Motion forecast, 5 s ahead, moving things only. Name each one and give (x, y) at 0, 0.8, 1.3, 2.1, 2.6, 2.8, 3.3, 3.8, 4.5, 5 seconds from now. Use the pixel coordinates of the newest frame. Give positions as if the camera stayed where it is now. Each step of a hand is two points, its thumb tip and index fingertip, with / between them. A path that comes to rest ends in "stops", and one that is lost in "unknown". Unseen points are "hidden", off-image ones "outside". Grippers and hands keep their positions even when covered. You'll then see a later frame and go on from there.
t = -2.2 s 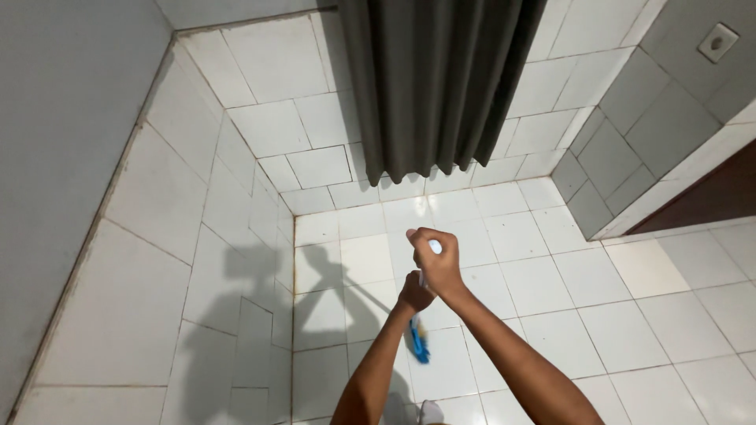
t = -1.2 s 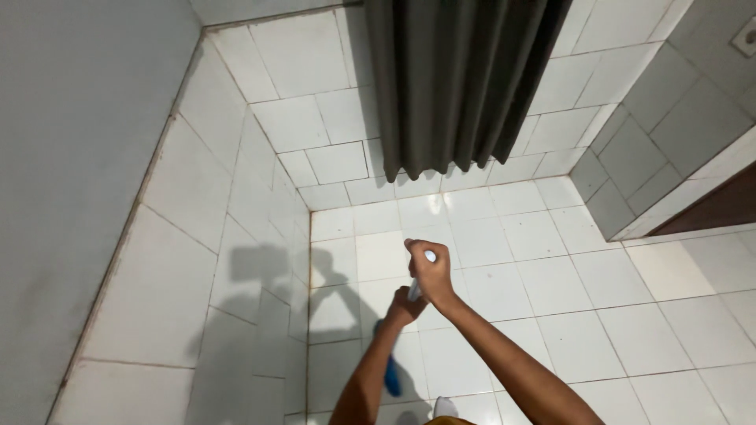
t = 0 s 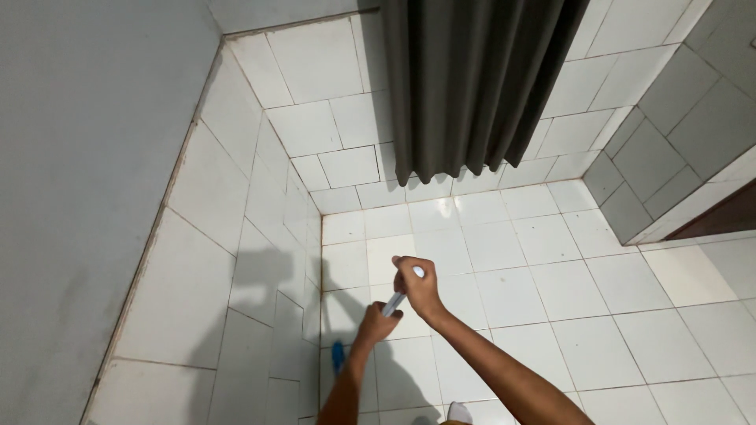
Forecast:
broom with blue head and pale handle: (376, 323) (459, 327) (399, 330) (469, 357) (502, 365) (492, 364) (441, 401) (502, 406) (423, 398) (460, 402)
left hand: (400, 314)/(390, 323) (474, 302)/(468, 279) (427, 313)/(416, 318) (489, 329)/(477, 333) (504, 324)/(500, 317) (502, 330)/(488, 327) (458, 374)/(443, 369) (505, 354)/(500, 349) (447, 367)/(435, 373) (483, 367)/(468, 369)
right hand: (396, 258)/(400, 281) (428, 263)/(437, 279) (424, 258)/(429, 285) (492, 291)/(494, 318) (520, 309)/(527, 336) (526, 311)/(530, 341) (487, 342)/(490, 369) (507, 349)/(519, 374) (468, 335)/(472, 364) (486, 337)/(486, 363)

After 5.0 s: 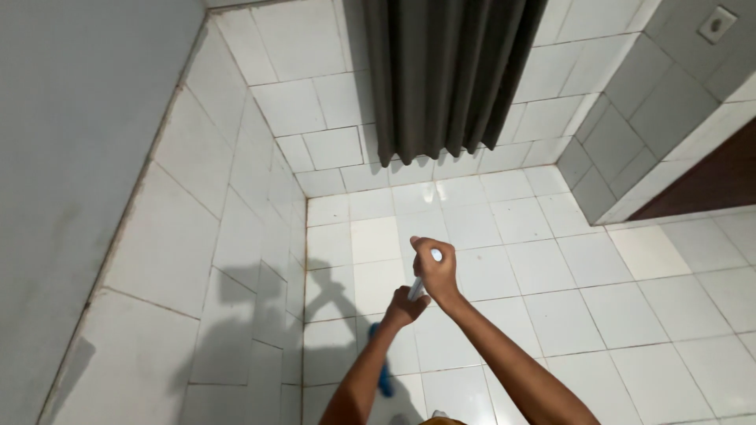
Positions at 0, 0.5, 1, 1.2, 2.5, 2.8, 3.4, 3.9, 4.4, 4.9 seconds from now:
broom with blue head and pale handle: (403, 313) (438, 311) (379, 326) (377, 337) (375, 342) (397, 352) (455, 342) (406, 334) (365, 383) (434, 407)
left hand: (430, 297)/(419, 303) (461, 288)/(452, 288) (407, 311)/(397, 312) (405, 321)/(393, 322) (402, 322)/(391, 324) (423, 333)/(412, 338) (478, 316)/(467, 318) (436, 311)/(428, 321) (396, 357)/(387, 360) (454, 349)/(451, 343)
right hand: (414, 239)/(414, 261) (437, 235)/(442, 259) (415, 255)/(417, 280) (410, 266)/(412, 289) (411, 267)/(417, 295) (425, 274)/(427, 306) (468, 270)/(470, 296) (428, 274)/(432, 303) (407, 316)/(397, 331) (426, 344)/(433, 374)

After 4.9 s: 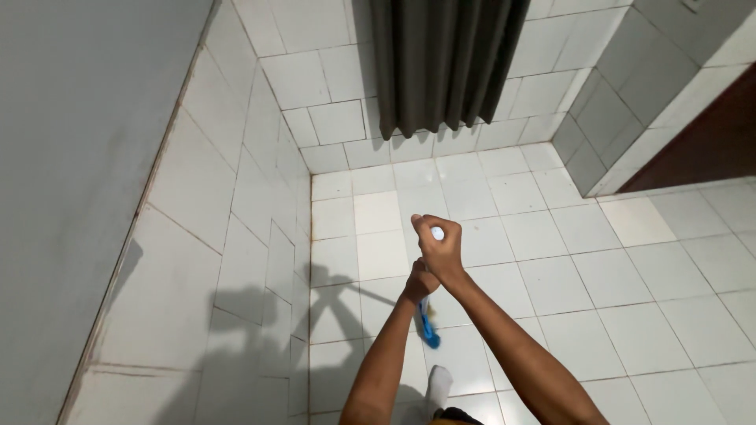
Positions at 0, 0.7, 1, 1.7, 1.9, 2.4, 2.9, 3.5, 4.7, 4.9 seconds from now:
broom with blue head and pale handle: (425, 297) (364, 303) (375, 303) (433, 288) (402, 284) (379, 316) (437, 306) (375, 308) (433, 306) (402, 319)
left hand: (443, 269)/(441, 266) (386, 285)/(375, 290) (399, 290)/(389, 295) (447, 268)/(440, 262) (422, 269)/(412, 274) (401, 304)/(391, 308) (456, 279)/(446, 267) (397, 291)/(387, 295) (447, 281)/(437, 283) (426, 294)/(414, 302)
right hand: (416, 217)/(421, 242) (367, 232)/(389, 253) (390, 231)/(404, 256) (426, 214)/(442, 239) (411, 215)/(431, 240) (396, 247)/(410, 268) (427, 228)/(444, 252) (390, 244)/(403, 265) (440, 249)/(457, 278) (415, 261)/(431, 288)

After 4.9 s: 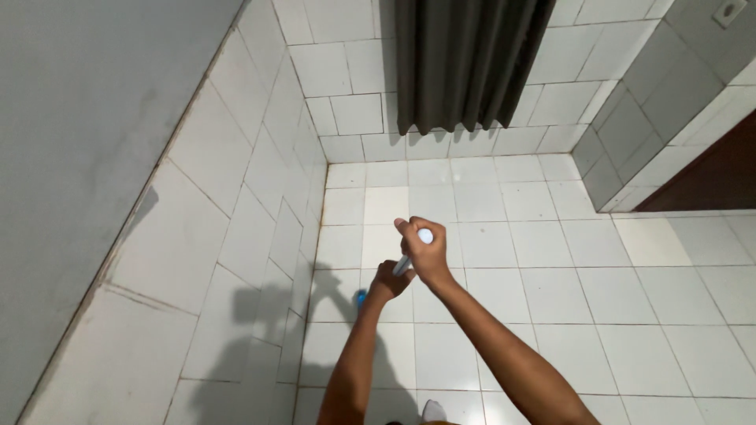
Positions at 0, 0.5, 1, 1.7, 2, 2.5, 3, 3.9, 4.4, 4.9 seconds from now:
broom with blue head and pale handle: (387, 283) (361, 320) (441, 312) (366, 317) (393, 320) (412, 340) (358, 359) (438, 382) (367, 389) (432, 385)
left hand: (416, 270)/(405, 278) (389, 310)/(380, 312) (448, 285)/(448, 273) (393, 304)/(379, 302) (420, 308)/(408, 312) (443, 315)/(438, 312) (397, 339)/(387, 338) (467, 354)/(463, 352) (399, 369)/(390, 366) (458, 361)/(455, 357)
right hand: (399, 221)/(411, 247) (381, 251)/(384, 273) (414, 239)/(427, 264) (398, 245)/(401, 268) (413, 251)/(413, 275) (412, 277)/(420, 306) (389, 304)/(394, 332) (440, 330)/(454, 364) (406, 340)/(410, 365) (449, 332)/(460, 366)

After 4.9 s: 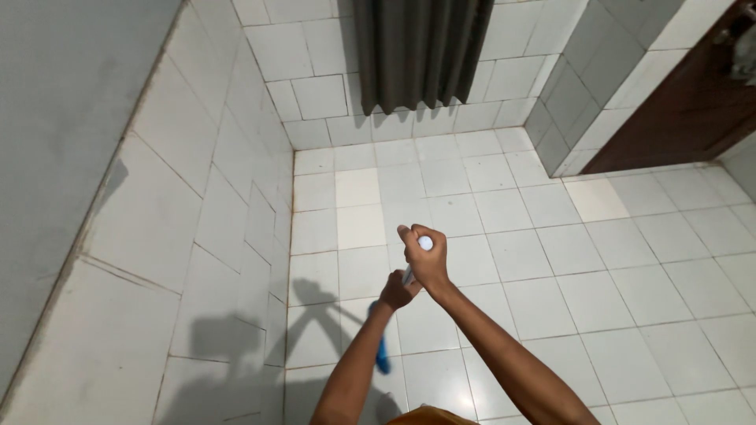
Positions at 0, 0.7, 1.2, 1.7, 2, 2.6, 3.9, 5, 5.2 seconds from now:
broom with blue head and pale handle: (397, 295) (385, 290) (376, 312) (444, 322) (436, 307) (372, 328) (359, 328) (368, 309) (339, 321)
left hand: (421, 285)/(418, 283) (413, 277)/(406, 279) (403, 304)/(395, 304) (454, 296)/(456, 285) (452, 288)/(450, 287) (397, 314)/(388, 315) (384, 314)/(375, 316) (396, 291)/(387, 297) (371, 305)/(363, 311)
right hand: (402, 228)/(414, 254) (404, 226)/(416, 252) (413, 250)/(413, 271) (438, 256)/(448, 280) (443, 246)/(454, 274) (398, 269)/(404, 292) (386, 272)/(393, 295) (388, 247)/(398, 275) (369, 260)/(376, 285)

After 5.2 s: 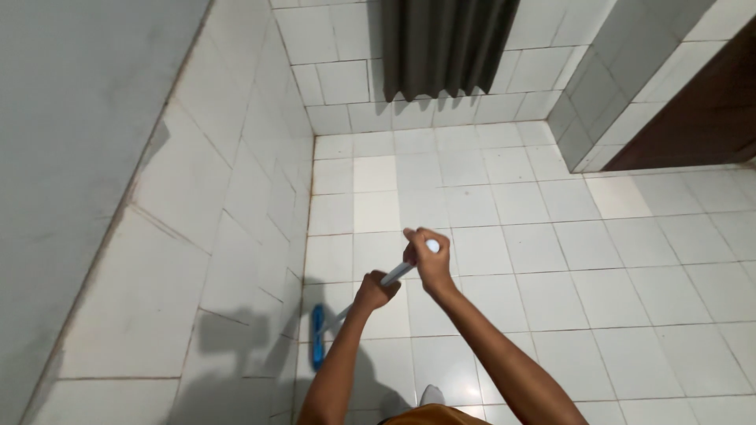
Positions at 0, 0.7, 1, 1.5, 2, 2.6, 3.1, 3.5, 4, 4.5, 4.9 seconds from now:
broom with blue head and pale handle: (371, 293) (413, 326) (413, 322) (354, 339) (420, 346) (418, 348) (377, 367) (433, 360) (441, 354) (385, 368) (444, 372)
left hand: (399, 283)/(390, 288) (437, 302)/(432, 281) (433, 297)/(431, 293) (385, 323)/(373, 327) (439, 323)/(439, 317) (436, 323)/(429, 322) (400, 347)/(390, 346) (444, 331)/(442, 330) (452, 327)/(448, 320) (408, 349)/(397, 352) (460, 343)/(453, 340)
right hand: (407, 231)/(413, 255) (384, 264)/(392, 287) (395, 261)/(409, 286) (385, 279)/(389, 302) (429, 290)/(441, 319) (430, 298)/(445, 329) (414, 314)/(419, 336) (447, 312)/(457, 341) (459, 306)/(471, 340) (422, 316)/(429, 342) (453, 313)/(464, 341)

